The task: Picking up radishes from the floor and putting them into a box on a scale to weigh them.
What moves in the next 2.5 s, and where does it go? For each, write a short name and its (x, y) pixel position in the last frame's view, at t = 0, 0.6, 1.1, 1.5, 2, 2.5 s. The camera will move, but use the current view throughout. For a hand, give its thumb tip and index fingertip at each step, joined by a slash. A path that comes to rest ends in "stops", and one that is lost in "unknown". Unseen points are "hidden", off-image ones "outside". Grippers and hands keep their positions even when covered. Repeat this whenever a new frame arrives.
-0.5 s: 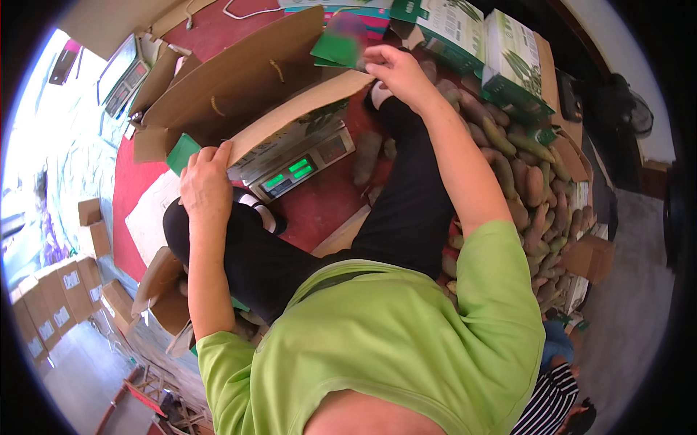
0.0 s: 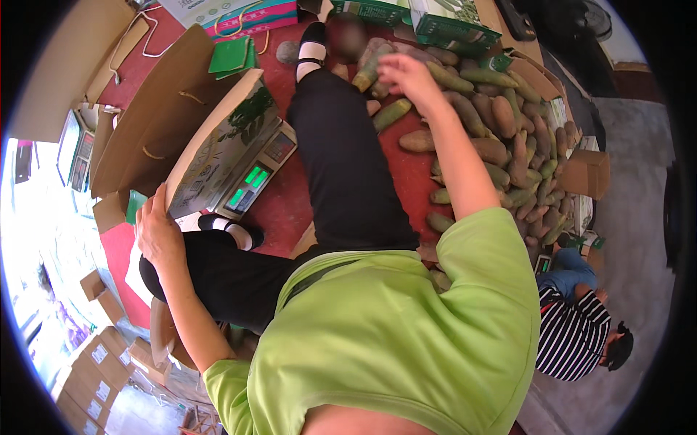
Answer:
plump reddish-brown radish: (419, 141) (419, 141) (424, 141) (426, 150) (416, 144) (378, 60)
right hand: (384, 68)/(379, 61) (412, 186)/(411, 183) (417, 145)/(412, 130) (415, 153)/(412, 147) (414, 155)/(421, 137) (384, 63)/(398, 43)

